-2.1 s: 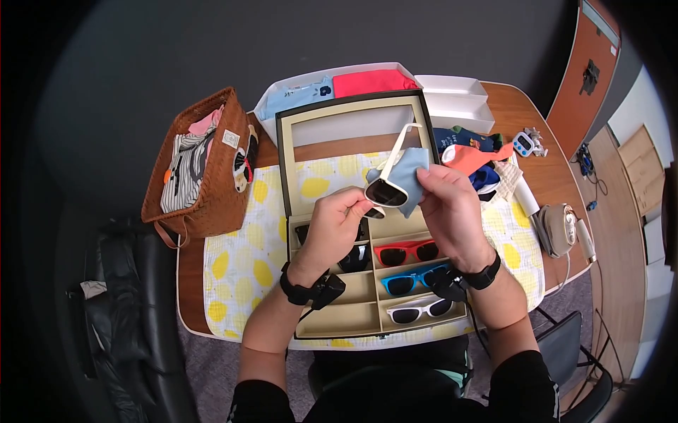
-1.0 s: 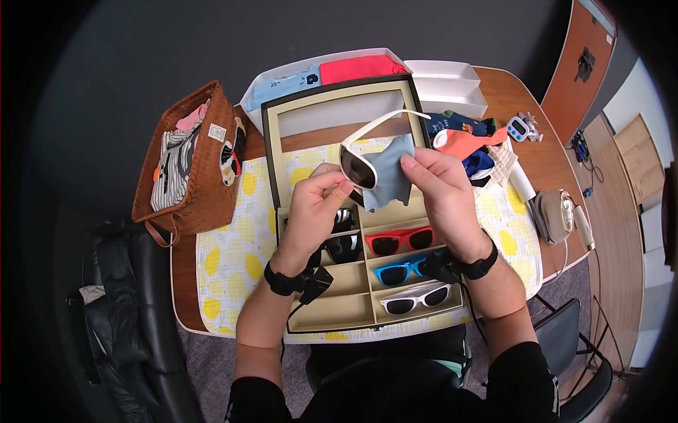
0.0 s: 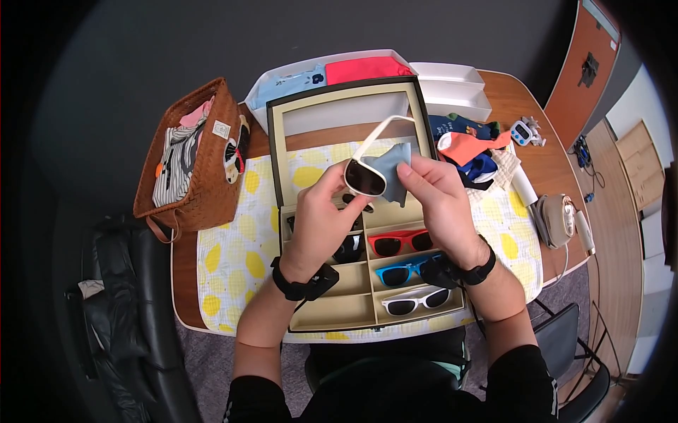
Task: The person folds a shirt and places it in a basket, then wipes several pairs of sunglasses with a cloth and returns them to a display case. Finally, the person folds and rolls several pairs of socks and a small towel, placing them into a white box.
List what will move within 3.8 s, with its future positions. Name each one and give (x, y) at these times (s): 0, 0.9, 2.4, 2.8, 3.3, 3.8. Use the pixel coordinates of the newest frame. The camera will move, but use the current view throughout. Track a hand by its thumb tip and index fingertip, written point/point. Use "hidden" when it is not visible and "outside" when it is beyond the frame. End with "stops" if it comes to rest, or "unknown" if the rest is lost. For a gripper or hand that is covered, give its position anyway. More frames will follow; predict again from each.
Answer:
light blue cleaning cloth: (392, 170) (385, 176) (371, 182) (376, 181) stops
left hand: (370, 195)/(361, 167) (372, 198)/(344, 143) (365, 198)/(340, 153) (363, 197)/(339, 151) (372, 201)/(354, 157) (368, 196)/(342, 152)
right hand: (398, 166)/(380, 178) (389, 176)/(374, 189) (373, 187)/(362, 185) (382, 181)/(374, 198) (384, 174)/(371, 191) (391, 171)/(372, 179)

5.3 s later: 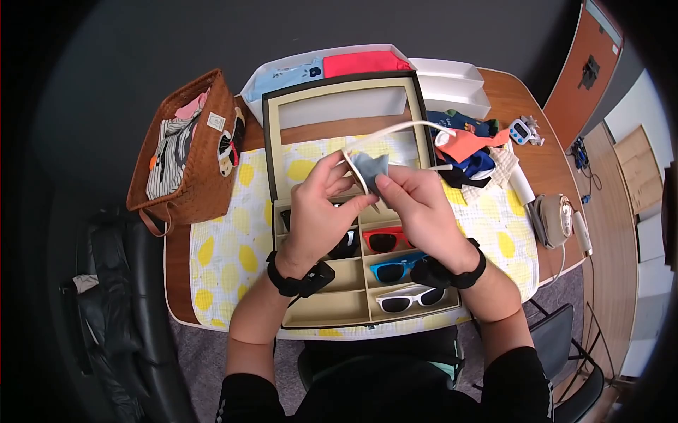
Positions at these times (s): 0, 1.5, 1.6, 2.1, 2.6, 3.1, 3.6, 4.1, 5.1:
cream-framed sunglasses: (357, 173) (359, 172) (362, 175) (344, 168) (350, 175) (357, 175) (344, 168) stops
left hand: (367, 197)/(350, 150) (367, 192)/(344, 149) (372, 199)/(352, 152) (364, 188)/(335, 146) (366, 193)/(342, 151) (369, 197)/(347, 152) (364, 189)/(338, 147) (365, 190)/(337, 148) (347, 174)/(323, 143)
right hand: (381, 179)/(373, 195) (379, 177)/(368, 192) (381, 171)/(370, 188) (376, 183)/(364, 190) (373, 184)/(376, 197) (378, 182)/(358, 183) (374, 184)/(359, 187) (371, 186)/(370, 196) (371, 177)/(372, 188)

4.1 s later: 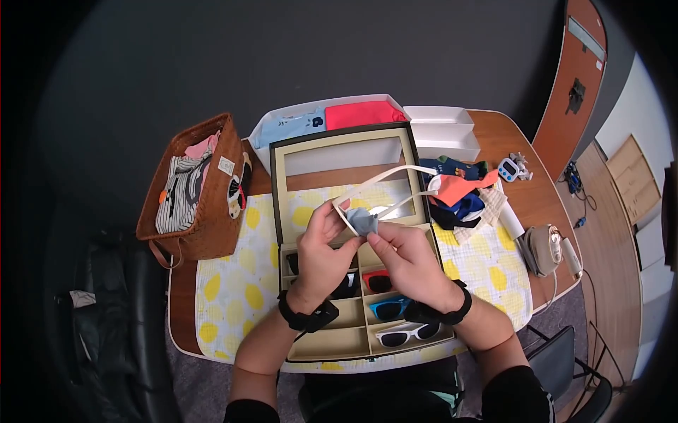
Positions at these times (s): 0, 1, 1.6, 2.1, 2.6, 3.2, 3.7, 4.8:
cream-framed sunglasses: (346, 220) (342, 218) (344, 219) (331, 214) (336, 215) (336, 220) (334, 223) (329, 218)
left hand: (364, 236)/(340, 199) (348, 223)/(327, 195) (348, 221)/(350, 211) (337, 214)/(343, 205) (342, 218)/(345, 210) (337, 217)/(341, 210) stops

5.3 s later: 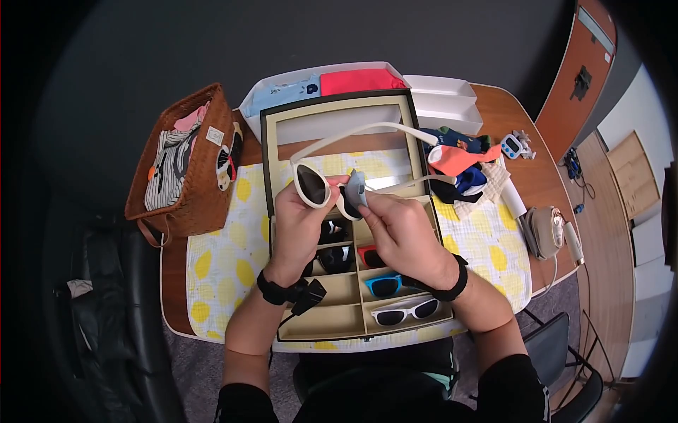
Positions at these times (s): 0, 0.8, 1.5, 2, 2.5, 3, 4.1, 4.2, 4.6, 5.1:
light blue cleaning cloth: (356, 190) (357, 190) (350, 190) (355, 190) (355, 193) (351, 196) (377, 208) (381, 207) (404, 206) (410, 213)
left hand: (336, 189)/(339, 182) (333, 189)/(335, 181) (331, 189)/(333, 181) (335, 190)/(335, 183) (336, 190)/(335, 182) (334, 188)/(337, 181) (323, 180)/(330, 174) (331, 185)/(336, 177) (333, 187)/(333, 179) (337, 194)/(334, 186)
right hand: (365, 211)/(362, 202) (367, 212)/(362, 199) (363, 217)/(360, 208) (365, 213)/(359, 202) (367, 216)/(360, 203) (364, 220)/(355, 204) (396, 209)/(382, 155) (386, 217)/(364, 163) (420, 195)/(417, 126) (426, 200)/(416, 137)

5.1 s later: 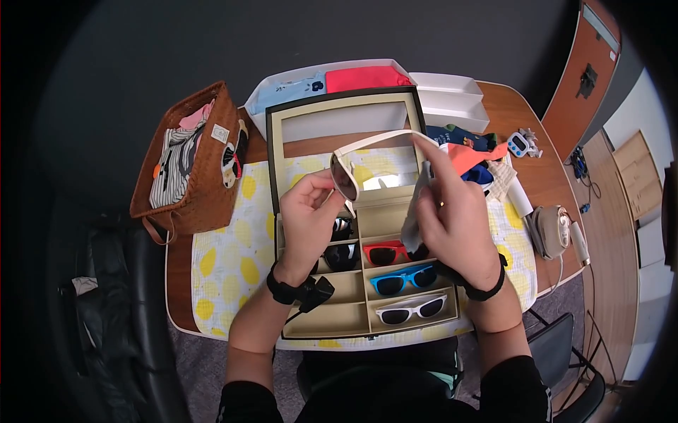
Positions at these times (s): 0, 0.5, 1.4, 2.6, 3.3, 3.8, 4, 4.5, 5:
cream-framed sunglasses: (345, 183) (358, 192) (407, 219) (389, 222) stops
light blue cleaning cloth: (415, 211) (384, 248) (464, 161) (427, 183) (392, 190) (420, 169) (421, 170) (383, 203) (370, 223)
black sunglasses: (337, 256) (337, 256) (337, 256) (337, 256) (337, 256) (329, 260) (327, 259) (327, 178) (296, 173)
left hand: (342, 191)/(339, 184) (352, 198)/(347, 192) (397, 222)/(395, 219) (390, 197)/(389, 183) (357, 191)/(355, 181) (320, 266)/(316, 257) (316, 259)/(313, 252) (323, 181)/(325, 175) (304, 178)/(312, 169)
right hand: (432, 198)/(421, 134) (390, 227)/(368, 166) (481, 147)/(476, 127) (439, 170)/(428, 149) (394, 187)/(388, 185) (421, 153)/(422, 153) (423, 155)/(425, 155) (404, 211)/(385, 179) (395, 224)/(374, 166)

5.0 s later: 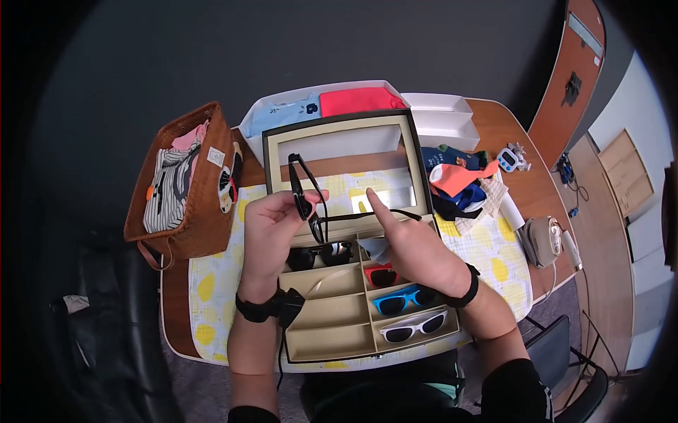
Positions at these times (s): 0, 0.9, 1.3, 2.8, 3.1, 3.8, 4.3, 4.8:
light blue cleaning cloth: (374, 247) (389, 240) (392, 217) (398, 196) (376, 214) (385, 226) (377, 231) (414, 224)
black sunglasses: (305, 203) (301, 199) (274, 186) (364, 217) (351, 201) (366, 217) (368, 216) (361, 210)
left hand: (311, 207)/(319, 198) (302, 198)/(309, 201) (255, 180)/(284, 172) (347, 252)/(374, 213) (346, 234)/(354, 185) (363, 262)/(371, 208) (362, 261)/(371, 205) (340, 237)/(348, 181)
right hand: (398, 247)/(376, 192) (404, 232)/(386, 208) (398, 203)/(392, 209) (396, 216)/(388, 200) (379, 246)/(378, 230) (390, 250)/(389, 236) (383, 262)/(385, 253) (428, 212)/(419, 217)

